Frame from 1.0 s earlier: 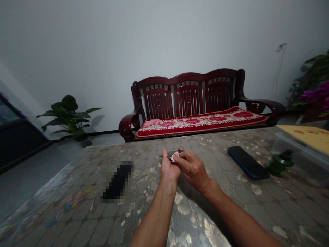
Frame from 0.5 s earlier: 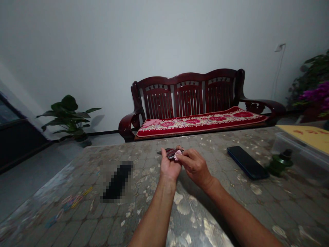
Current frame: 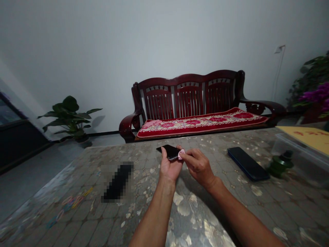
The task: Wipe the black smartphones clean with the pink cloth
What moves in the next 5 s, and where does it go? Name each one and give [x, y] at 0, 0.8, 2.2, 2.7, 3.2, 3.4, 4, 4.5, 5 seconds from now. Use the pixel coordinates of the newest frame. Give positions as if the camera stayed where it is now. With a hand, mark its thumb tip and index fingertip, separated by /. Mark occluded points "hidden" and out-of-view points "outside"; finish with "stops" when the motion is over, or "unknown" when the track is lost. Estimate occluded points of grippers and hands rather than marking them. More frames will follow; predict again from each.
black smartphone: [170, 152] [185, 162] hidden hidden hidden [186, 168] stops
small pink cloth: [181, 154] [201, 149] [192, 160] [188, 161] [186, 162] [186, 162] [190, 154] [184, 162] [183, 159]
left hand: [164, 147]/[174, 145] [177, 156]/[188, 156] unknown
right hand: [184, 158]/[177, 156] [199, 146]/[198, 145] [190, 157]/[188, 159] [186, 160]/[185, 161] [185, 162]/[182, 162] [185, 161]/[183, 161] [189, 154]/[188, 155] [186, 161]/[183, 164] [186, 158]/[182, 160]

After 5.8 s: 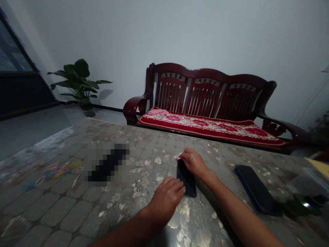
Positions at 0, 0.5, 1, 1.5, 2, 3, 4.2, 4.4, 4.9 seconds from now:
small pink cloth: [179, 157] [178, 156] [178, 157] [187, 162] [188, 162] [190, 174] [180, 155] [187, 154] [185, 156]
right hand: [182, 158]/[178, 159] [181, 157]/[177, 159] [181, 157]/[178, 160] [190, 163]/[185, 165] [192, 164]/[186, 166] [195, 176]/[187, 177] [183, 157]/[178, 158] [189, 157]/[185, 157] [187, 157]/[183, 158]

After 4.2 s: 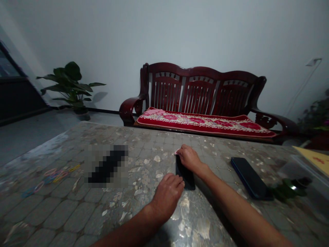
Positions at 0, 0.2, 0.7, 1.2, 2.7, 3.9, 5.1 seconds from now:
small pink cloth: [178, 152] [185, 150] [183, 152] [185, 160] [204, 170] [195, 163] [196, 176]
left hand: [182, 186]/[185, 186] [182, 186]/[185, 186] [182, 185]/[185, 186] [181, 186]/[184, 186] [176, 156]/[191, 156] [169, 183]/[167, 165] [169, 182]/[172, 168]
right hand: [181, 153]/[177, 154] [187, 153]/[183, 154] [185, 153]/[181, 155] [189, 162]/[184, 165] [201, 165]/[199, 165] [198, 166]/[193, 166] [203, 181]/[194, 182]

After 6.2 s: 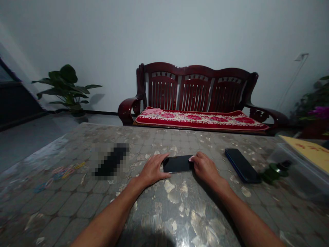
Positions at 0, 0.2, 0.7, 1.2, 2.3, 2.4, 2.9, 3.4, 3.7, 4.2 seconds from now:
small pink cloth: [192, 158] [187, 160] [185, 157] [181, 156] [167, 158] [167, 158] [166, 157] [166, 162] [174, 166] [179, 167]
right hand: [195, 162]/[189, 162] [190, 164]/[185, 163] [189, 159]/[184, 160] [184, 158]/[181, 159] [173, 159]/[169, 160] [172, 159]/[167, 160] [170, 160]/[165, 160] [171, 164]/[165, 166] [179, 167]/[173, 170] [183, 168]/[179, 170]

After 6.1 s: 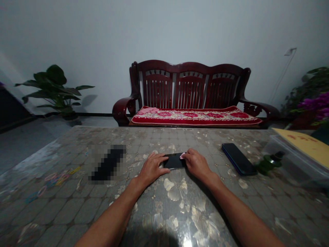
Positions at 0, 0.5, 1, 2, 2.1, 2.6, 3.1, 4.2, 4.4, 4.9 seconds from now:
small pink cloth: [182, 156] [181, 155] [184, 154] [188, 152] [181, 152] [187, 153] [176, 152] [193, 155] [191, 154] [190, 155]
right hand: [187, 158]/[182, 158] [186, 157]/[181, 157] [188, 156]/[183, 156] [189, 155]/[185, 155] [184, 156]/[180, 156] [190, 156]/[186, 155] [179, 155]/[175, 156] [195, 157]/[192, 157] [195, 156]/[192, 157] [193, 157]/[190, 158]

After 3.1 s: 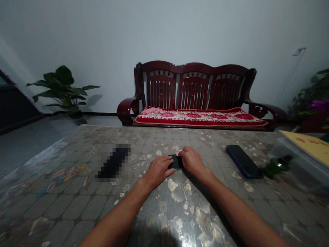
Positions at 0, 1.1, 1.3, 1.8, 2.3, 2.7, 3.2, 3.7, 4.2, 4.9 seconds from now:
black smartphone: [178, 162] [183, 161] [182, 161] [182, 162] [184, 161] [183, 161] [183, 161] [184, 166] stops
small pink cloth: [179, 153] [197, 156] [195, 155] [193, 156] [198, 152] [198, 153] [199, 151] [192, 150] [191, 152] [187, 152]
left hand: [173, 170]/[174, 163] [173, 168]/[174, 161] [172, 168]/[174, 161] [172, 168]/[174, 158] [172, 169]/[173, 159] [173, 170]/[176, 159] [174, 171]/[174, 161] [184, 185]/[179, 167] [185, 190]/[189, 180] [186, 184]/[189, 180]
right hand: [183, 156]/[179, 156] [199, 158]/[196, 158] [199, 157]/[196, 158] [197, 158]/[194, 159] [200, 154]/[196, 153] [198, 153]/[196, 154] [199, 151]/[195, 150] [196, 152]/[191, 151] [195, 153]/[190, 155] [190, 152]/[186, 155]

